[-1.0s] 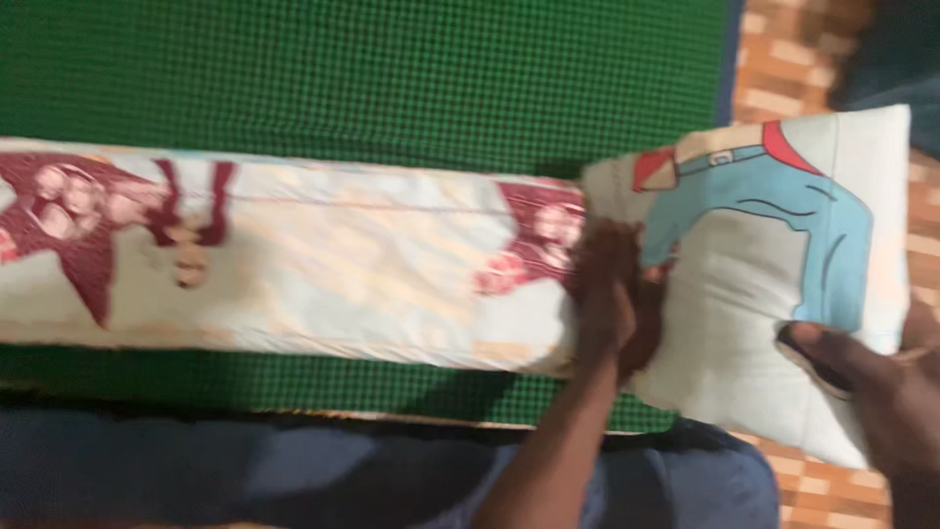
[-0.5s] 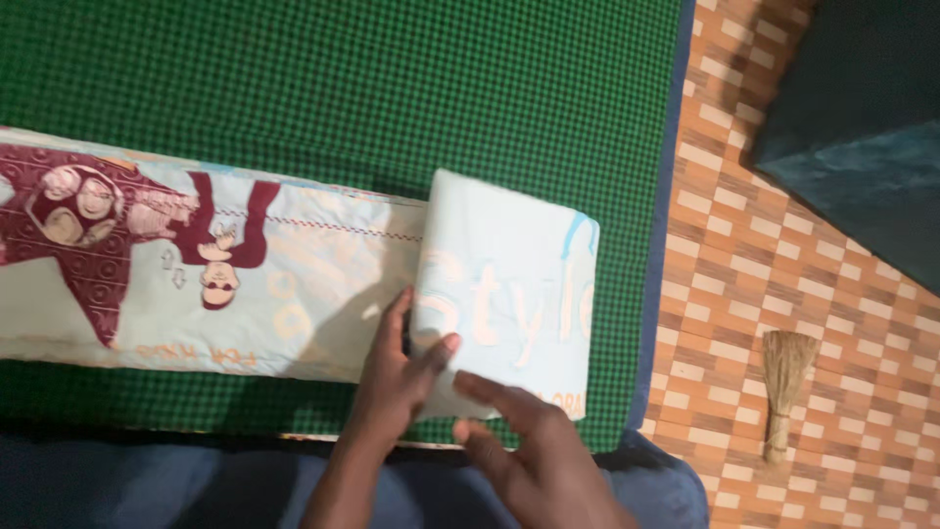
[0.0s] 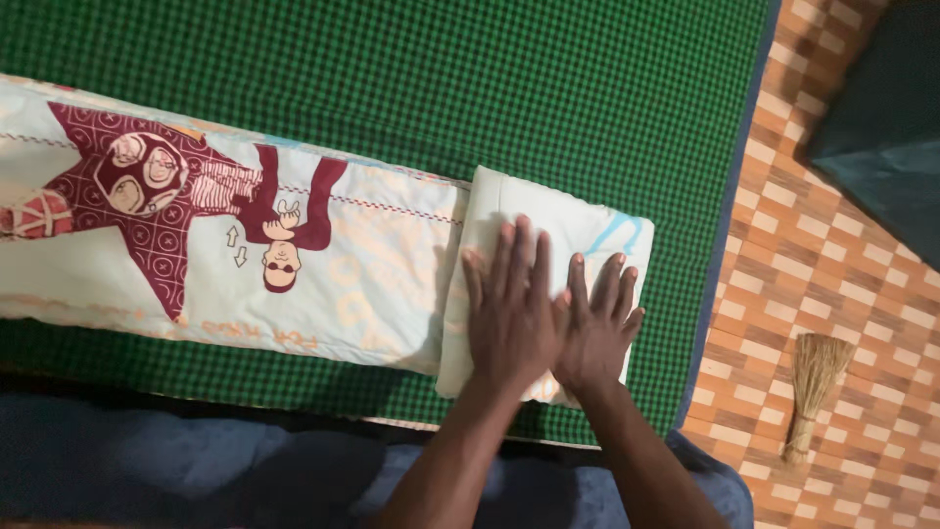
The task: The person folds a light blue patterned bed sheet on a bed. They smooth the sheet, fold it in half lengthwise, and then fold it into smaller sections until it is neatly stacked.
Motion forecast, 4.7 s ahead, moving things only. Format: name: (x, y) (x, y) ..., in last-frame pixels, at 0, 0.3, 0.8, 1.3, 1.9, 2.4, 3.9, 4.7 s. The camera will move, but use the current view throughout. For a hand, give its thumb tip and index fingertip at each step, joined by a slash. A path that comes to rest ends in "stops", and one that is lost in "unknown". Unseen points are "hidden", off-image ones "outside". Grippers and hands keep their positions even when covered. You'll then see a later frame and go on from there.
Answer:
light blue patterned bed sheet: (345, 264) (352, 270) (440, 248) (423, 229) (415, 238) (444, 238) (658, 348) (649, 353)
left hand: (548, 294)/(524, 238) (540, 282)/(505, 233) (592, 289)/(559, 243) (556, 258)/(539, 228) (388, 334)/(362, 319) (200, 272)/(237, 226) (554, 354)/(519, 311) (620, 345)/(587, 301)
right hand: (541, 303)/(578, 257) (584, 315)/(621, 283) (705, 309)/(702, 297) (620, 335)/(637, 276) (510, 276)/(568, 213) (470, 253)/(487, 194) (656, 366)/(704, 326) (671, 367)/(706, 341)

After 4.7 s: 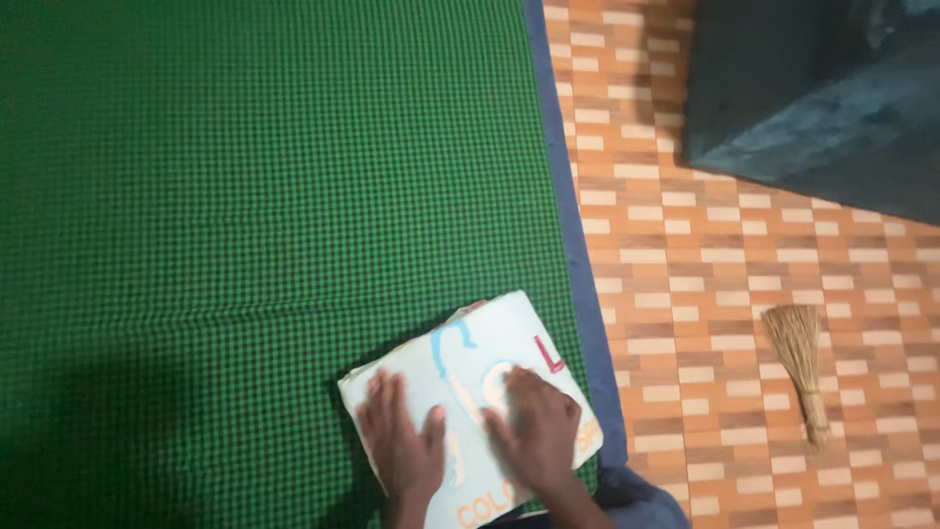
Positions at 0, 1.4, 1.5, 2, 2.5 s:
light blue patterned bed sheet: (467, 408) outside outside outside outside
left hand: (438, 411)/(391, 382) outside outside outside outside
right hand: (494, 414)/(518, 375) outside outside outside outside

